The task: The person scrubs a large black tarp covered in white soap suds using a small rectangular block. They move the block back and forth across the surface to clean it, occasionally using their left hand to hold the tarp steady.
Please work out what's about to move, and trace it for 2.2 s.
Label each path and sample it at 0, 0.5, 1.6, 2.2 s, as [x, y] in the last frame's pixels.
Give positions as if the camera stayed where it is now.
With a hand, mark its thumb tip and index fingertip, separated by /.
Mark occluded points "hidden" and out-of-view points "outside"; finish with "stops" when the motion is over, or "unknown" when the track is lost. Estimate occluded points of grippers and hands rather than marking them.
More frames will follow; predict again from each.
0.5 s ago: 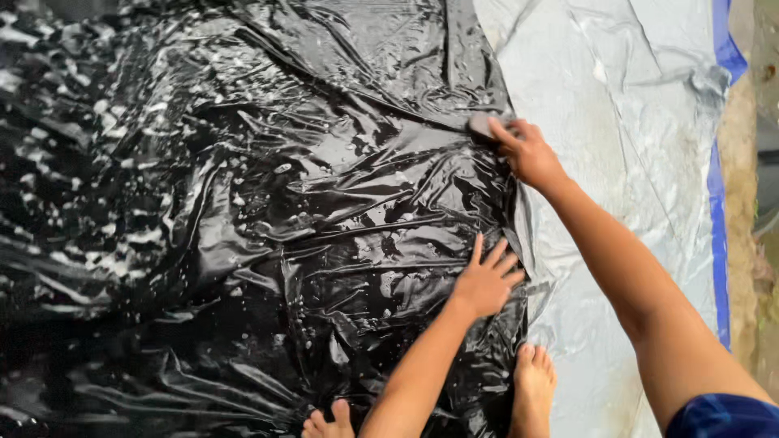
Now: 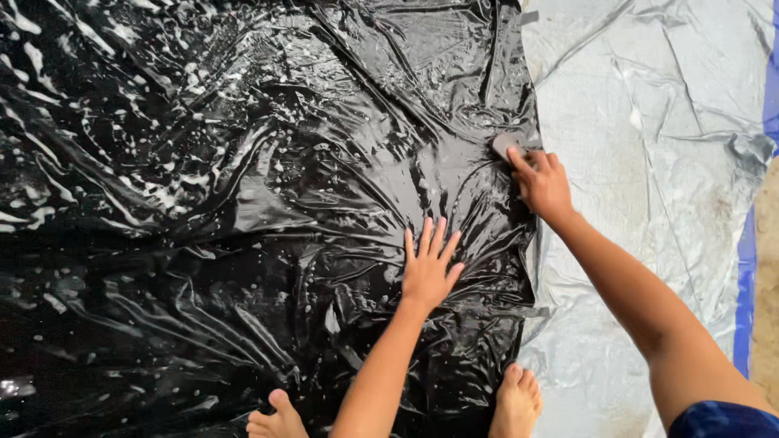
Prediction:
small gray rectangular scrubbing block: [508, 148] [457, 192] [463, 116] [336, 183]
left hand: [466, 272]/[460, 239] [443, 311]/[443, 272] [408, 263]/[389, 209] [376, 287]/[381, 233]
right hand: [508, 173]/[503, 147] [471, 215]/[450, 195] [456, 144]/[456, 113] [354, 198]/[329, 191]

